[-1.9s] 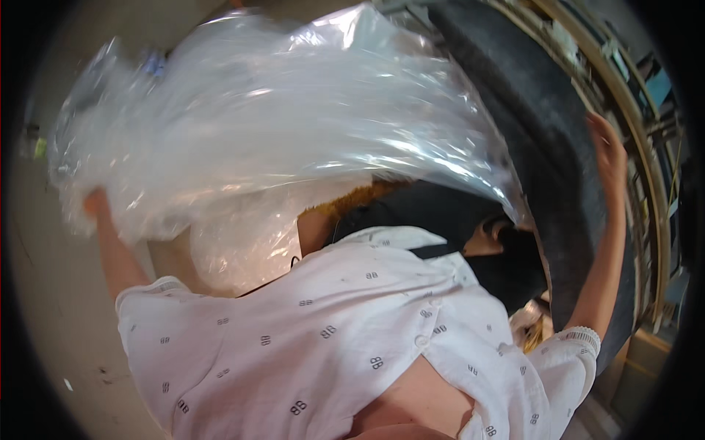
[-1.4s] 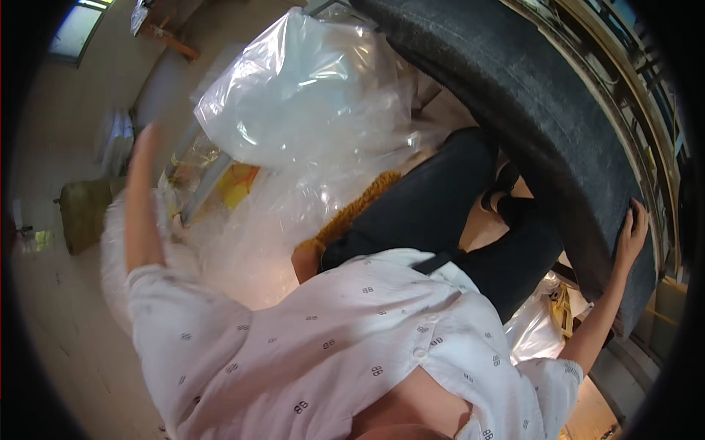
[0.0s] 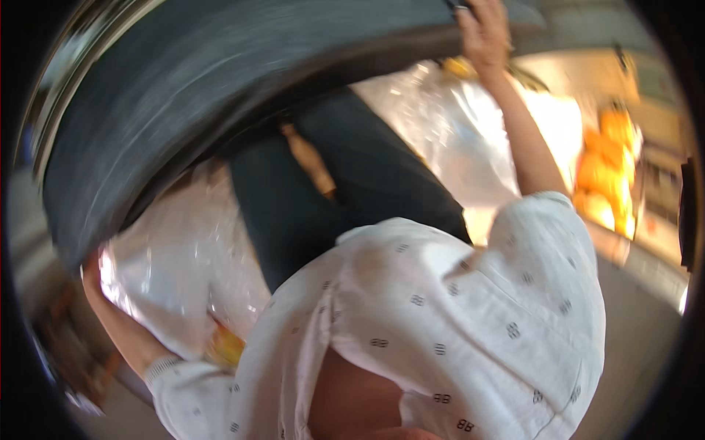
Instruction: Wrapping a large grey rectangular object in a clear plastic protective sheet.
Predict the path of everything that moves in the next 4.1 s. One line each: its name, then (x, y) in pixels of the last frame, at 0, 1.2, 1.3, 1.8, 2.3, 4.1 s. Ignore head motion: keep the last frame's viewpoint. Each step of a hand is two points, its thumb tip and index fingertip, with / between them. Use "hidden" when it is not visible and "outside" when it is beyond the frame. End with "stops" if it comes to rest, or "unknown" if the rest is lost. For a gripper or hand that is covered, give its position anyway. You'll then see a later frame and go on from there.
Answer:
clear plastic sheet: hidden (493, 142) (486, 139) (481, 147) (501, 147) (322, 75)
left hand: (81, 249)/(76, 240) (97, 115)/(82, 109) (94, 121)/(82, 113) (89, 109)/(80, 96) (147, 40)/(140, 14) (108, 181)/(69, 194)
right hand: (466, 11)/outside (483, 101)/(491, 115) (473, 109)/(479, 124) (500, 167)/(497, 162) (525, 170)/(522, 164) unknown

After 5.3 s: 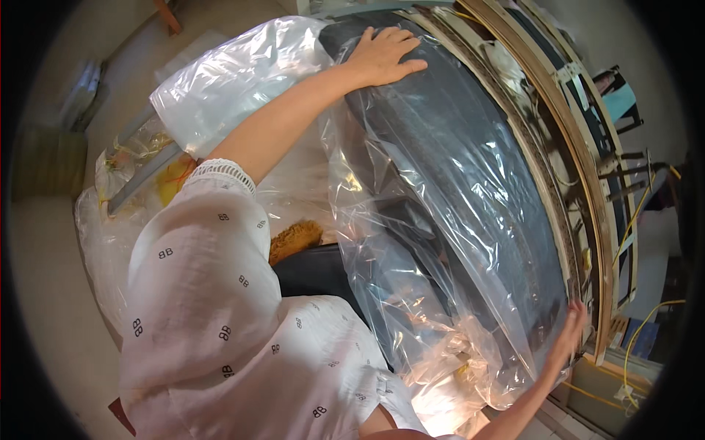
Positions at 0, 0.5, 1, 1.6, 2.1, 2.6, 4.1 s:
clear plastic sheet: (446, 225) (439, 199) (397, 197) (397, 197) (397, 197) hidden hidden
large clear plastic sheet: (242, 82) (242, 82) (229, 97) (187, 169) (200, 182) (467, 330) (434, 298)
left hand: (417, 58)/(411, 35) (308, 66)/(300, 72) (196, 81)/(198, 79) (242, 373)/(250, 363) (282, 231)/(281, 227) (394, 427)/(419, 423) outside
right hand: (574, 330)/(583, 321) (560, 308)/(569, 295) (593, 242)/(601, 222) (255, 138)/(264, 122) (299, 126)/(307, 107) outside (577, 372)/(577, 369)

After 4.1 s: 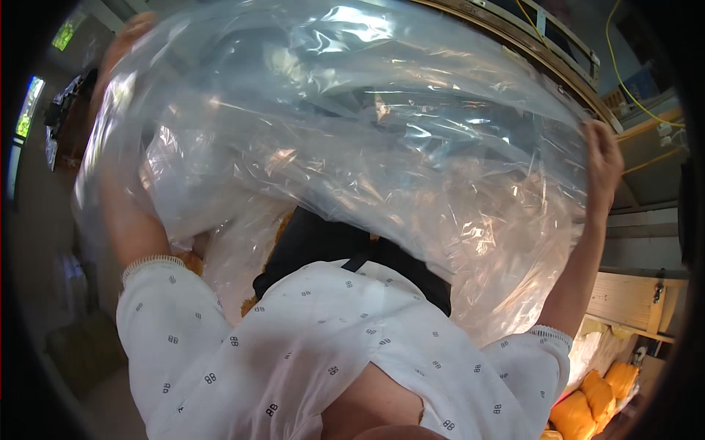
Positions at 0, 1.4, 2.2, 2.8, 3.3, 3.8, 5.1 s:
large clear plastic sheet: (352, 143) (370, 139) (372, 132) (381, 136) (373, 135) (434, 173) (446, 183)
left hand: (171, 33)/(190, 28) (276, 40)/(264, 28) (278, 28)/(273, 31) (264, 21)/(260, 22) (244, 11)/(242, 13) (218, 26)/(215, 27) (133, 83)/(135, 81)
right hand: (589, 137)/(588, 136) (541, 165)/(547, 170) (539, 157)/(545, 160) (529, 278)/(527, 280) (549, 270)/(550, 267) (577, 273)/(578, 283) (575, 156)/(577, 156)

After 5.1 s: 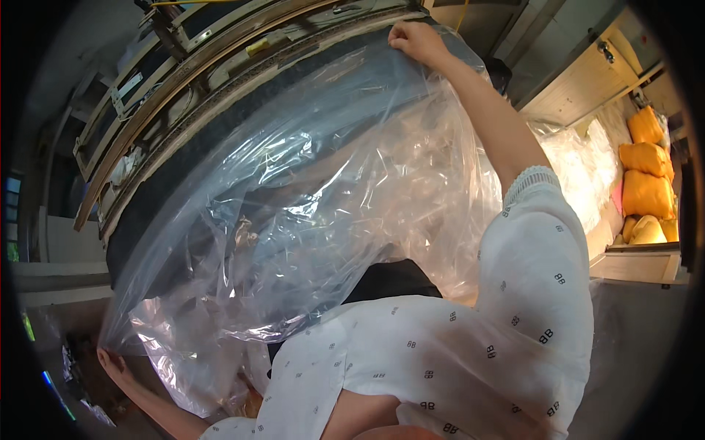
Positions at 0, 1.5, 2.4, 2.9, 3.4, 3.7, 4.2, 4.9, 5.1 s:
large clear plastic sheet: (319, 198) (261, 195) (286, 182) (295, 226) (365, 240) (373, 242) (426, 230) (292, 214) (264, 228)
left hand: (100, 353)/(100, 349) (104, 230)/(106, 233) (73, 286)/(73, 286) (283, 95)/(275, 86) (85, 338)/(79, 330) (79, 290)/(75, 284) (101, 236)/(98, 234) (110, 300)/(118, 302) (111, 261)/(111, 264)
right hand: (391, 43)/(393, 40) (427, 3)/(438, 4) (413, 32)/(419, 39) (395, 57)/(394, 67) (426, 115)/(417, 100) (509, 235)/(506, 234) (605, 154)/(605, 157) (440, 34)/(439, 25) (429, 16)/(433, 10)

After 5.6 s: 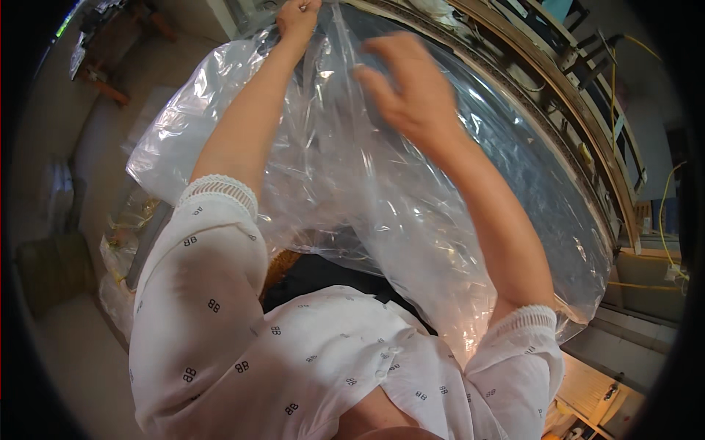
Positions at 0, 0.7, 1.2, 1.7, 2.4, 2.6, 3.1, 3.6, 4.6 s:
large clear plastic sheet: (402, 192) (449, 235) (466, 257) (519, 306) (487, 256) (481, 252) (484, 257) (485, 244) (494, 231)
left hand: (317, 4)/(312, 8) (323, 2)/(316, 0) outside (293, 0)/outside (269, 7)/(261, 5) (262, 7)/(256, 5) (268, 6)/(261, 4) (267, 5)/(261, 3) (192, 26)/(193, 25)
right hand: (364, 73)/(375, 53) (533, 383)/(536, 388) (493, 354)/(504, 345) (614, 400)/(616, 395) (581, 285)/(593, 282) (574, 284)/(581, 281) (574, 293)/(575, 297) (598, 271)/(595, 272) (627, 241)/(628, 241)

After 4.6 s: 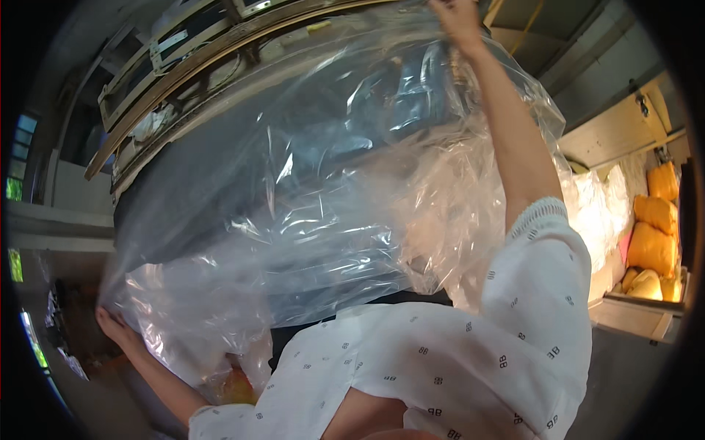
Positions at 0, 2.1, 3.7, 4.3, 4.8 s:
large clear plastic sheet: (319, 187) (325, 210) (443, 223) (314, 212) (290, 228)
left hand: (98, 308)/(98, 305) (124, 167)/(119, 152) (129, 181)/(128, 178) (118, 231)/(123, 236) (120, 206)/(123, 209)
right hand: outside (427, 88)/(438, 96) (645, 102)/(653, 101) (501, 54)/(504, 48) (235, 123)/(220, 122)

